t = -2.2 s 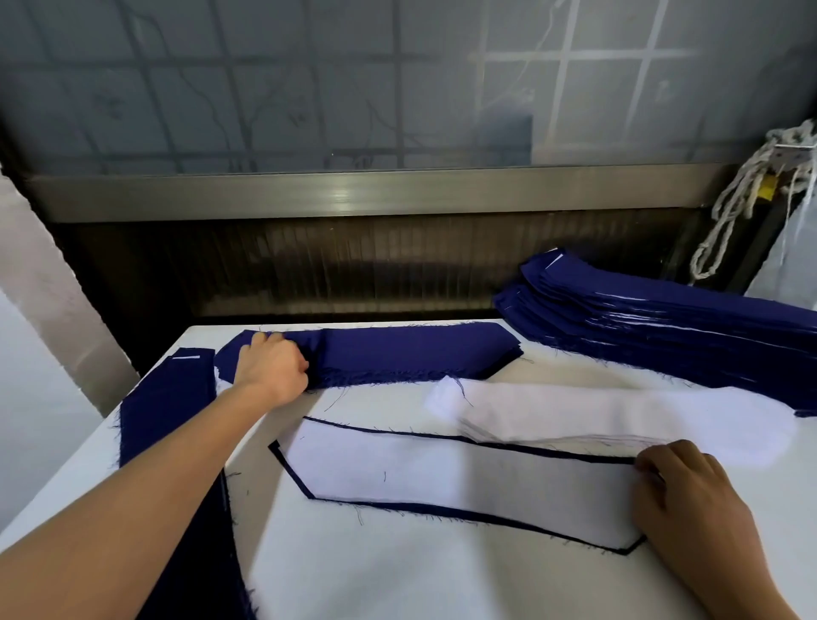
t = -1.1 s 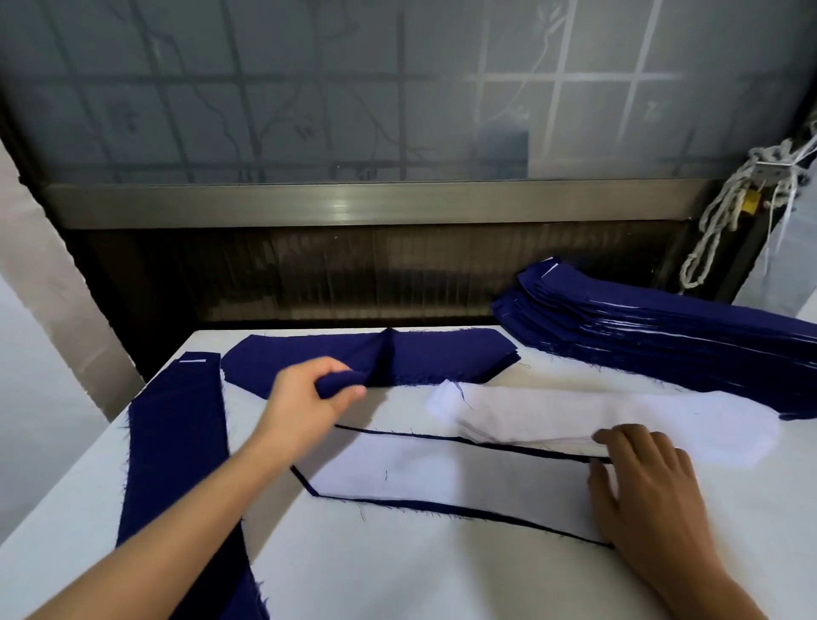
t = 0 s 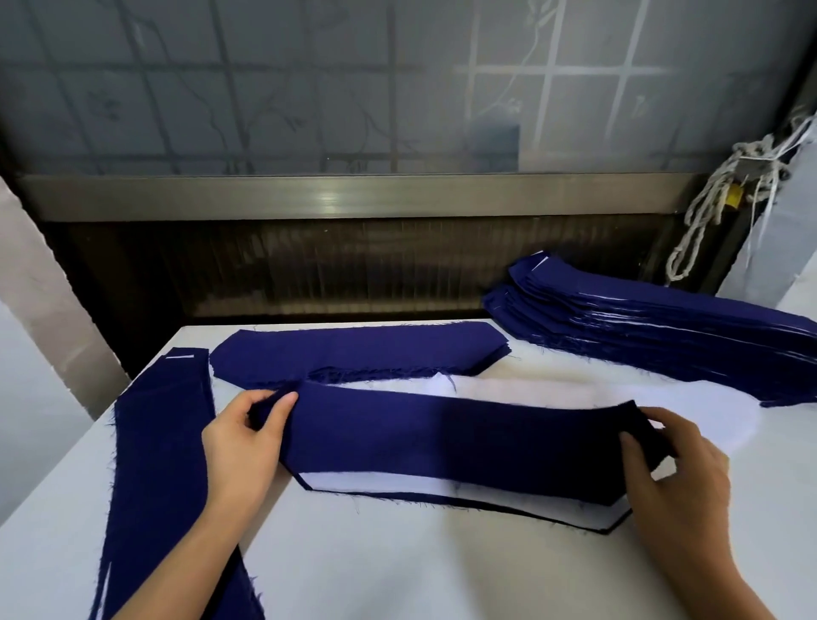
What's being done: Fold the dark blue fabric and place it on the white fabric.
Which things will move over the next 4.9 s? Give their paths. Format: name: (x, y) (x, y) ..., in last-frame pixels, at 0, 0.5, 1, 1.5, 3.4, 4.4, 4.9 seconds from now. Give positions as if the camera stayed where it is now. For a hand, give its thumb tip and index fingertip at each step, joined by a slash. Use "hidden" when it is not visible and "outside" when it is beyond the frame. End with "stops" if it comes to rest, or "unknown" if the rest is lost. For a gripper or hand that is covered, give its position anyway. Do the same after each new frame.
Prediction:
white fabric piece with dark blue backing: (460, 492) (460, 492) (460, 492) (379, 492) hidden hidden hidden
dark blue fabric piece: (460, 444) (455, 463) (455, 466) (452, 466) (179, 514) (168, 465) (168, 465)
left hand: (288, 394)/(280, 390) (298, 408)/(291, 416) (285, 420)/(269, 406) (306, 425)/(285, 438) (192, 379)/(189, 366) (291, 376)/(289, 387) (287, 351)/(271, 334)
right hand: (626, 445)/(637, 414) (621, 463)/(621, 443) (644, 480)/(657, 443) (603, 470)/(611, 454) (278, 540)/(259, 536) (531, 471)/(525, 466) (531, 465)/(525, 465)

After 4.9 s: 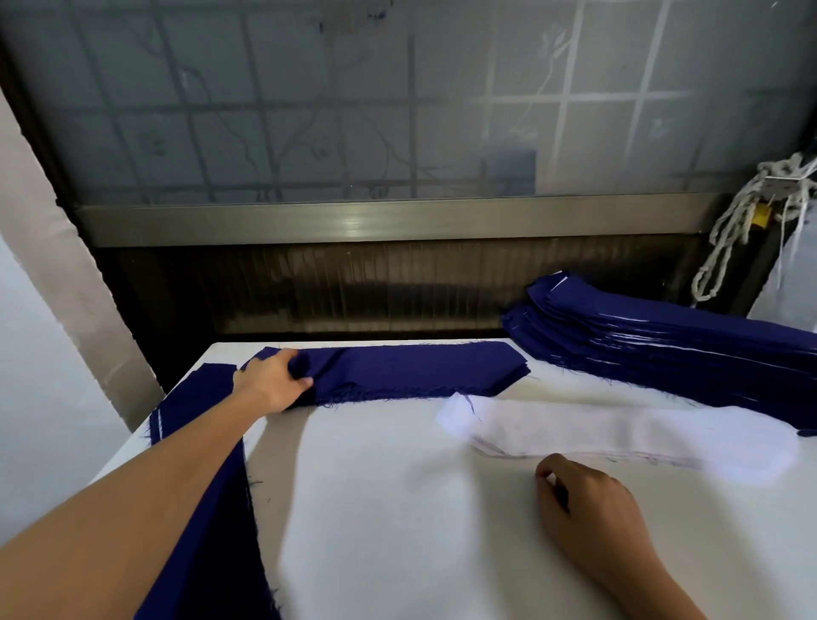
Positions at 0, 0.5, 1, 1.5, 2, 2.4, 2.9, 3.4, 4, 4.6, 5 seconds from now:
dark blue fabric piece: (386, 369) (398, 369) (455, 419) (456, 479) (478, 459) (489, 490) stops
white fabric piece: (615, 432) (615, 432) (615, 432) (615, 432) (615, 432) (615, 432) (615, 432) (607, 431) (609, 422) (524, 455) (531, 462)
left hand: (310, 369)/(295, 352) (333, 381)/(323, 377) (443, 491)/(445, 473) (375, 446)/(371, 436) (336, 403)/(333, 398) (342, 434)/(338, 421) (371, 437)/(367, 450) (370, 435)/(365, 451) (372, 418)/(367, 441) (387, 444)/(409, 448) (370, 424)/(393, 420)
right hand: (550, 490)/(543, 490) (550, 490)/(545, 490) (531, 496)/(531, 431) (550, 472)/(541, 466) (651, 448)/(689, 430) (667, 489)/(664, 448) (534, 422)/(525, 412) (514, 418)/(508, 423) (527, 397)/(521, 394) (424, 454)/(418, 435) (493, 460)/(469, 415)

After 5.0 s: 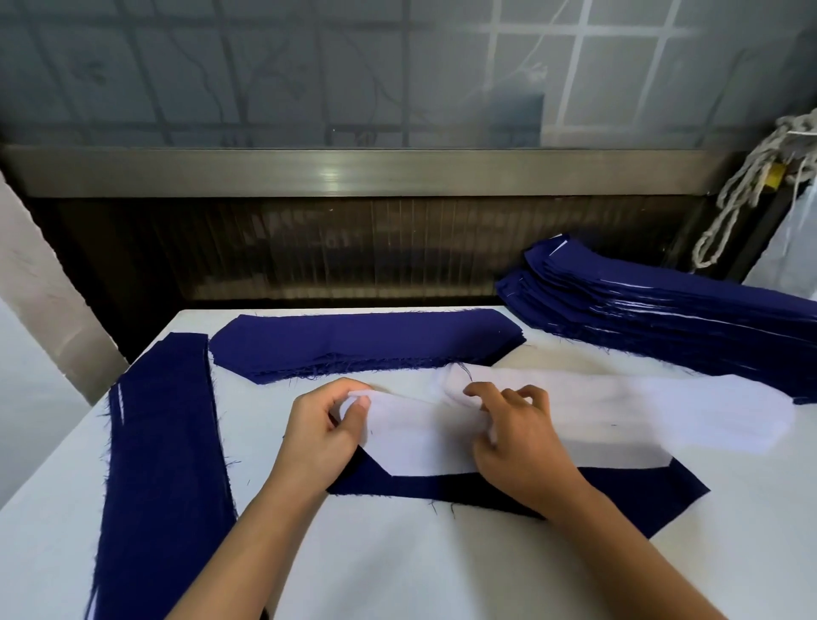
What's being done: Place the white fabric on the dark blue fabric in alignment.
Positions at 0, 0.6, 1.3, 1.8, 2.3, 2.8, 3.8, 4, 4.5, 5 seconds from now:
white fabric piece: (536, 437) (499, 463) (487, 477) (485, 472) (483, 470) stops
dark blue fabric piece: (368, 339) (368, 339) (368, 339) (368, 339) (368, 339) (368, 339) (375, 339) (376, 339) (379, 337) (396, 342)
left hand: (360, 398)/(385, 395) (333, 408)/(316, 437) (314, 411)/(316, 427) (312, 416)/(312, 430) (309, 415)/(308, 430) (302, 421)/(302, 418) (266, 349)/(260, 363) (280, 359)/(286, 360) (279, 343)/(252, 312) (364, 388)/(363, 385)
right hand: (492, 435)/(467, 387) (664, 448)/(679, 406) (663, 477)/(668, 441) (671, 469)/(678, 443) (675, 470)/(676, 448) (684, 480)/(679, 451) (683, 493)/(674, 470) (684, 492)/(674, 470) (681, 490)/(674, 468) (625, 460)/(627, 432)

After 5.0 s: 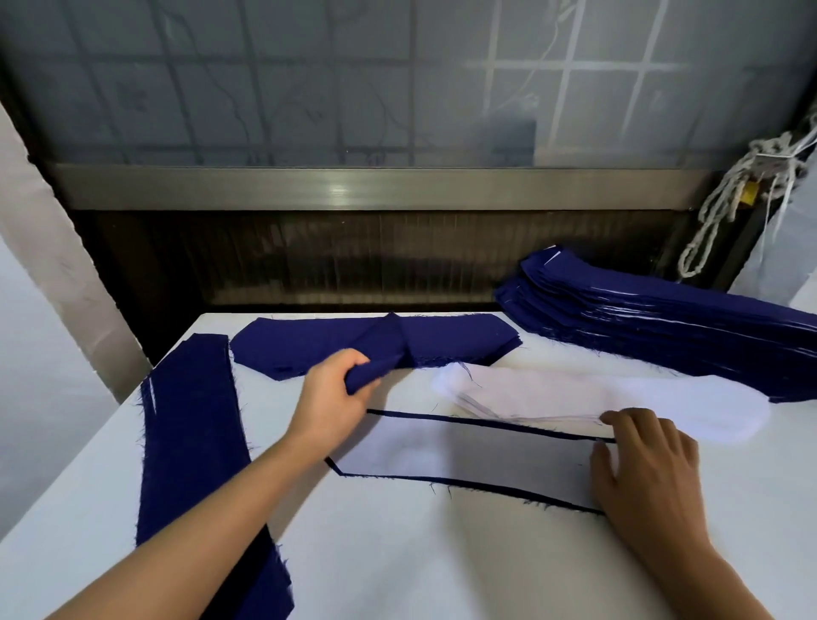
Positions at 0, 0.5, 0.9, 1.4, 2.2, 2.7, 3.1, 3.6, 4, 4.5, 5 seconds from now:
dark blue fabric piece: (402, 340) (441, 374) (439, 406) (482, 424) (480, 452) (489, 468) (489, 510) stops
white fabric piece: (604, 398) (604, 398) (604, 398) (604, 398) (604, 398) (604, 398) (604, 398) (602, 394) (608, 398) (602, 399) (491, 426)
left hand: (373, 381)/(373, 378) (389, 421)/(410, 408) (310, 413)/(326, 375) (310, 383)/(306, 418) (321, 405)/(307, 429) (316, 420)/(304, 433) (317, 438)/(316, 408) (353, 421)/(353, 426) (349, 420)/(354, 426) (345, 419)/(351, 423) (335, 390)/(340, 437)
right hand: (608, 447)/(611, 422) (451, 431)/(440, 420) (585, 426)/(560, 399) (667, 426)/(687, 405) (658, 451)/(654, 443) (675, 474)/(675, 451) (660, 473)/(662, 435) (514, 385)/(503, 379) (525, 374)/(524, 385) (525, 370)/(521, 382) (397, 456)/(402, 438)

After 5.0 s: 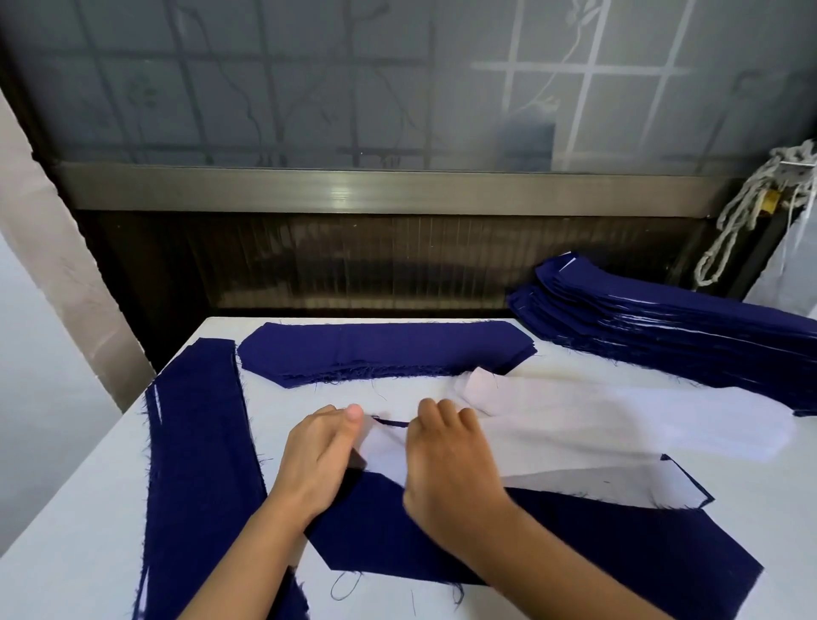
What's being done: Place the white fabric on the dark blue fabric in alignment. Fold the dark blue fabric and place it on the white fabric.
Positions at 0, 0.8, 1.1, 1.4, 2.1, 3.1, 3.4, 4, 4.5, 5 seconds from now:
dark blue fabric piece: (549, 527) (549, 527) (549, 527) (549, 527) (549, 527) (560, 604) (561, 589) (524, 485) (521, 490) (519, 493)
white fabric piece: (523, 444) (507, 440) (521, 435) (508, 466) (509, 465) (506, 485) (506, 485) (506, 485) hidden hidden
left hand: (354, 402)/(356, 450) (348, 408)/(332, 443) (347, 403)/(324, 441) (355, 420)/(335, 445) (352, 417)/(333, 403) (326, 536)/(316, 531) (331, 524)/(340, 518) (337, 429)/(331, 440) (327, 435)/(325, 427) (357, 441)/(323, 457)
right hand: (417, 471)/(421, 452) (634, 438)/(616, 398) (694, 410)/(715, 374) (666, 455)/(667, 430) (698, 475)/(698, 444) (763, 619)/(752, 556) (779, 613)/(757, 540) (698, 500)/(699, 473) (716, 515)/(707, 482) (663, 502)/(682, 503)

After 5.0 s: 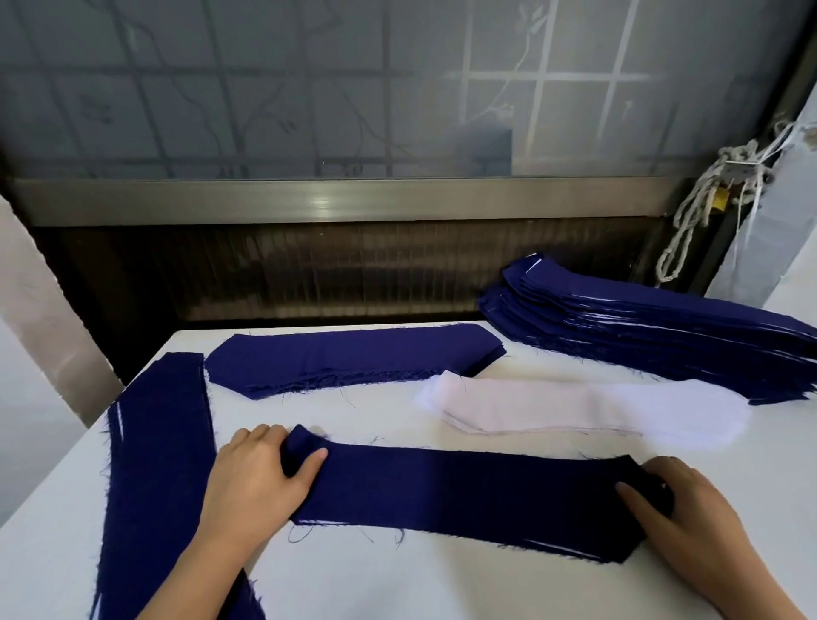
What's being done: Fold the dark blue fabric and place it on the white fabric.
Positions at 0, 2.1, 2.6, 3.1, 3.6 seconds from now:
dark blue fabric piece: (466, 495) (185, 517) (164, 511) (169, 509) (142, 487)
white fabric piece: hidden (249, 528) (235, 533) (229, 543) (189, 582)
left hand: (322, 450)/(288, 468) (190, 392)/(189, 352) outside/(239, 616) outside (102, 576)/(93, 574)
right hand: (622, 496)/(638, 496) (230, 545)/(240, 586) (261, 566)/(256, 525) (250, 598)/(250, 547) outside/(222, 556)

